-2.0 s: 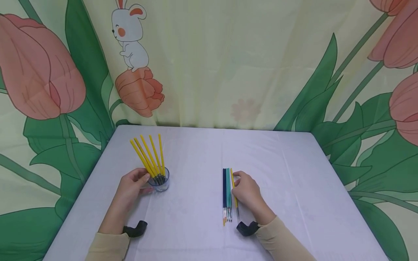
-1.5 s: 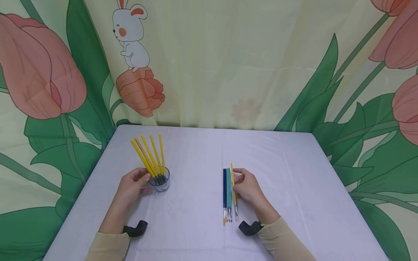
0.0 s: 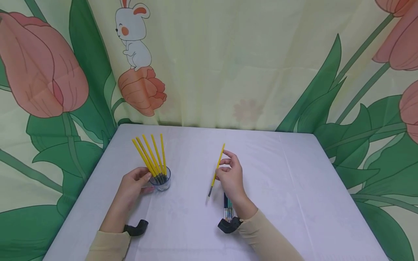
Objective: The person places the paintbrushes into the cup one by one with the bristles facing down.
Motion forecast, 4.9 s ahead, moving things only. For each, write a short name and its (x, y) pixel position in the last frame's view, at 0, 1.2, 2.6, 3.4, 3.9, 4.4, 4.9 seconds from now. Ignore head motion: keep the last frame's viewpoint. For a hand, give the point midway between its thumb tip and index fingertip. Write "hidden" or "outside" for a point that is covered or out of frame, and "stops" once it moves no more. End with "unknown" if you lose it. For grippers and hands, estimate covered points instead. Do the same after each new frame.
yellow paintbrush: (216, 172) (188, 161) (172, 158) (168, 160) stops
right hand: (222, 161) (194, 150) (175, 151) (173, 156) (183, 156) (194, 157) (204, 159)

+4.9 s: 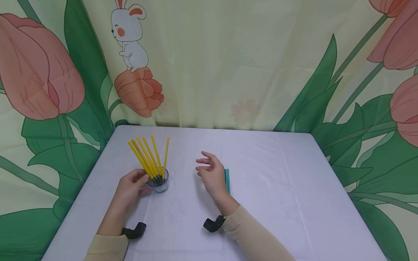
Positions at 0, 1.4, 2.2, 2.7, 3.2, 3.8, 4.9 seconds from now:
right hand: (202, 160) (232, 167) (235, 177) (233, 183) (234, 185) (236, 187) (234, 181)

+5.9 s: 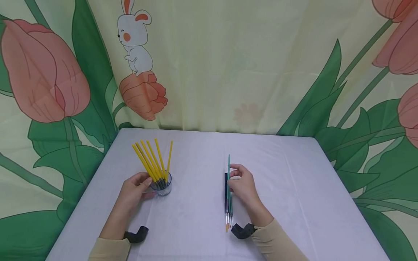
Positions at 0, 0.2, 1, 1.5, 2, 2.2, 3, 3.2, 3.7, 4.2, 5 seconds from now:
teal paintbrush: (229, 185) (226, 182) (210, 176) (200, 171) (192, 165) (188, 163) (175, 161) (174, 162) (172, 168) stops
right hand: (231, 174) (228, 172) (214, 166) (205, 162) (197, 157) (193, 155) (180, 155) (178, 157) (175, 161) (173, 162) (181, 161)

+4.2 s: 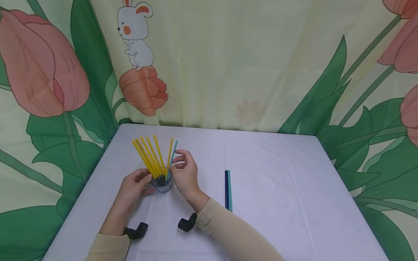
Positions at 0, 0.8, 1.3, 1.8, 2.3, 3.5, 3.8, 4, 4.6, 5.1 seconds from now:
right hand: (174, 159) (182, 157) (192, 158) (208, 162) (221, 166) (236, 177) (234, 183) (234, 184) (237, 188) (237, 187)

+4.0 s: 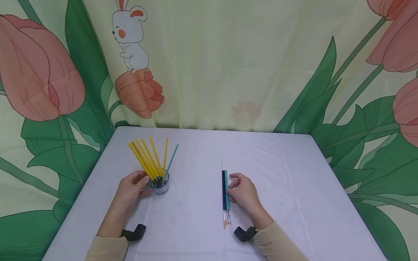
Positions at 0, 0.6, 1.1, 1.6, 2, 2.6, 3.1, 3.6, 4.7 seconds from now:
teal paintbrush: (229, 196) (231, 198) (232, 198) (233, 195) (228, 187) (218, 181) (207, 178) (194, 172) (174, 165)
right hand: (231, 184) (235, 187) (235, 187) (234, 184) (231, 177) (224, 171) (213, 169) (201, 163) (179, 159)

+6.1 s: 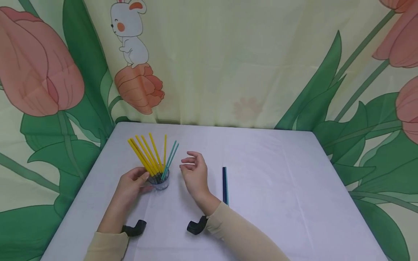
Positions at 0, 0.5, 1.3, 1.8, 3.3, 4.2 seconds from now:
right hand: (184, 160) (192, 162) (209, 168) (223, 171) (232, 183) (234, 184)

